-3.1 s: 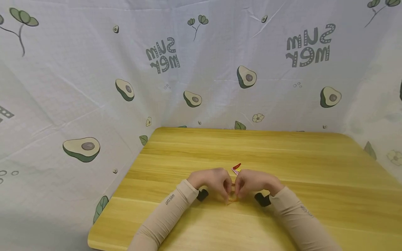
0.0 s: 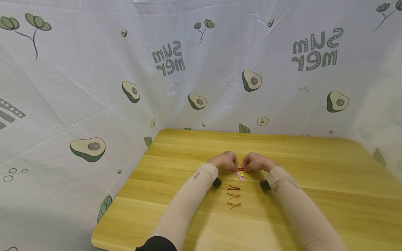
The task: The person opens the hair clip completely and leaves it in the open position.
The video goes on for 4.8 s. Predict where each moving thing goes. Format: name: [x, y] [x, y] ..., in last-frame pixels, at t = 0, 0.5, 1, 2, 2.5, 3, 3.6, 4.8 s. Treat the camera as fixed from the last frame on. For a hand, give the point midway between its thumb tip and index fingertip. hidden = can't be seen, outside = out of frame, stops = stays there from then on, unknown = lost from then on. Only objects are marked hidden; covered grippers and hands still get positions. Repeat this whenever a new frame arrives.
red hair clip: [241, 169] [242, 171] [242, 170] [242, 171] [244, 172] [245, 173] [247, 175] [250, 179]
left hand: [245, 171] [245, 173] [246, 172] [248, 173] [248, 174] [250, 175] [252, 176] [253, 179]
right hand: [253, 171] [254, 173] [255, 173] [254, 175] [254, 176] [255, 176] [258, 177] [262, 180]

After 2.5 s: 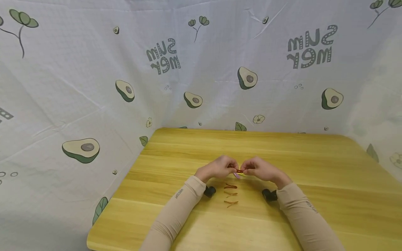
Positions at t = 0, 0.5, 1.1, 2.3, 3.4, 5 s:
red hair clip: [240, 171] [241, 172] [243, 173] [246, 177] [246, 182] [245, 187]
left hand: [244, 172] [246, 173] [248, 174] [250, 178] [249, 183] [249, 187]
right hand: [250, 174] [251, 175] [254, 176] [258, 178] [258, 184] unknown

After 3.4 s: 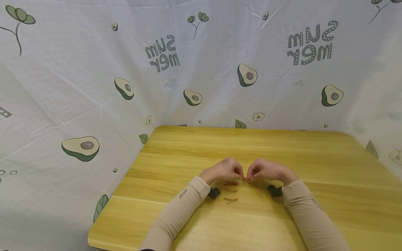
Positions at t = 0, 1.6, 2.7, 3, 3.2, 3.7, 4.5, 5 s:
left hand: [249, 180] [249, 184] [247, 178] [246, 169] [246, 167] [247, 170] [247, 172] unknown

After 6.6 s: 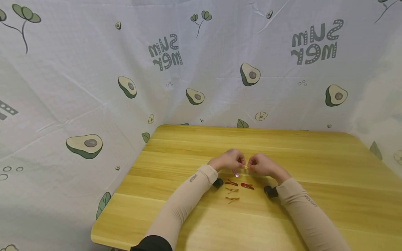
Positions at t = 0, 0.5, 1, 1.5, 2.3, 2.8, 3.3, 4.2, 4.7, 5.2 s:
yellow hair clip: [246, 167] [247, 168] [246, 168] [247, 169] [247, 169] [248, 170] [248, 173] [249, 185] [249, 189] [249, 191]
left hand: [252, 168] [252, 168] [252, 169] [252, 170] [252, 172] [252, 172] [253, 176] [252, 186] [252, 190] [251, 190]
right hand: [259, 170] [258, 170] [257, 170] [258, 171] [260, 172] [261, 174] [262, 178] [263, 188] [264, 193] [265, 194]

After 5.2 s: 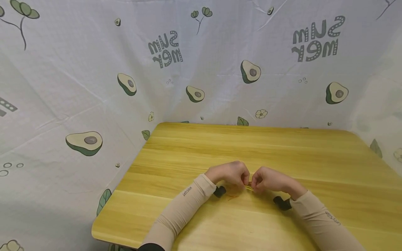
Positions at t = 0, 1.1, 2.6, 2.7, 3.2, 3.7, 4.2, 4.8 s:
left hand: [251, 187] [251, 190] [250, 178] [248, 175] [242, 165] [242, 168] stops
right hand: [264, 192] [266, 194] [264, 185] [263, 181] [254, 168] [250, 171] stops

